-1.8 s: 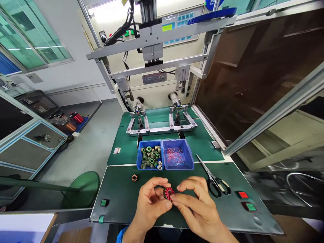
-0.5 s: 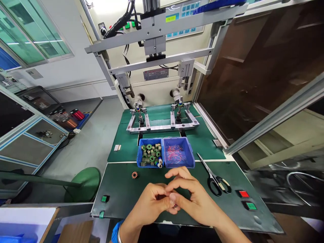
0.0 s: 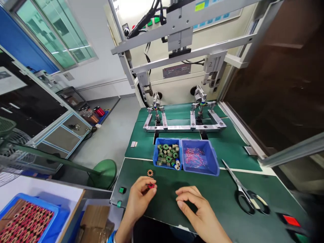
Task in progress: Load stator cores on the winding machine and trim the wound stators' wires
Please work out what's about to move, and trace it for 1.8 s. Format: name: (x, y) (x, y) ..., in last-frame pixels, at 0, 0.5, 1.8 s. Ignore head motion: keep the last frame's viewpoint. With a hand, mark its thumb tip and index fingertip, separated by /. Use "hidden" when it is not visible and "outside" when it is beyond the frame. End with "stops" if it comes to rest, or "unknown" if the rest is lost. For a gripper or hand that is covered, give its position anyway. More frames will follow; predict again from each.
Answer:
red wire-wound stator: (151, 186) (145, 177) (143, 178)
left hand: (156, 188)/(156, 183) (153, 176)/(149, 165) (193, 225)/(188, 230)
right hand: (180, 201)/(178, 204) (176, 200)/(174, 199) (182, 214)/(183, 220)

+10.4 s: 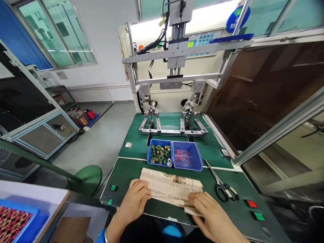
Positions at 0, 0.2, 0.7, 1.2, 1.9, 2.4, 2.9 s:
newspaper wrapping: (171, 188) (171, 190) (177, 200) (179, 208) (176, 204) (177, 201) (175, 200)
stack of green stator cores: hidden hidden hidden (193, 185) (184, 183) (159, 153) hidden
left hand: (146, 193)/(150, 197) (150, 205)/(150, 209) (157, 206)/(163, 183) (165, 196)/(164, 173) (164, 196)/(164, 174) (163, 197)/(164, 175) (162, 197)/(159, 170)
right hand: (194, 208)/(189, 207) (189, 212)/(181, 213) (193, 237)/outside outside/(195, 241) (182, 187)/(181, 179) (157, 160)/(157, 155) (161, 158)/(163, 161)

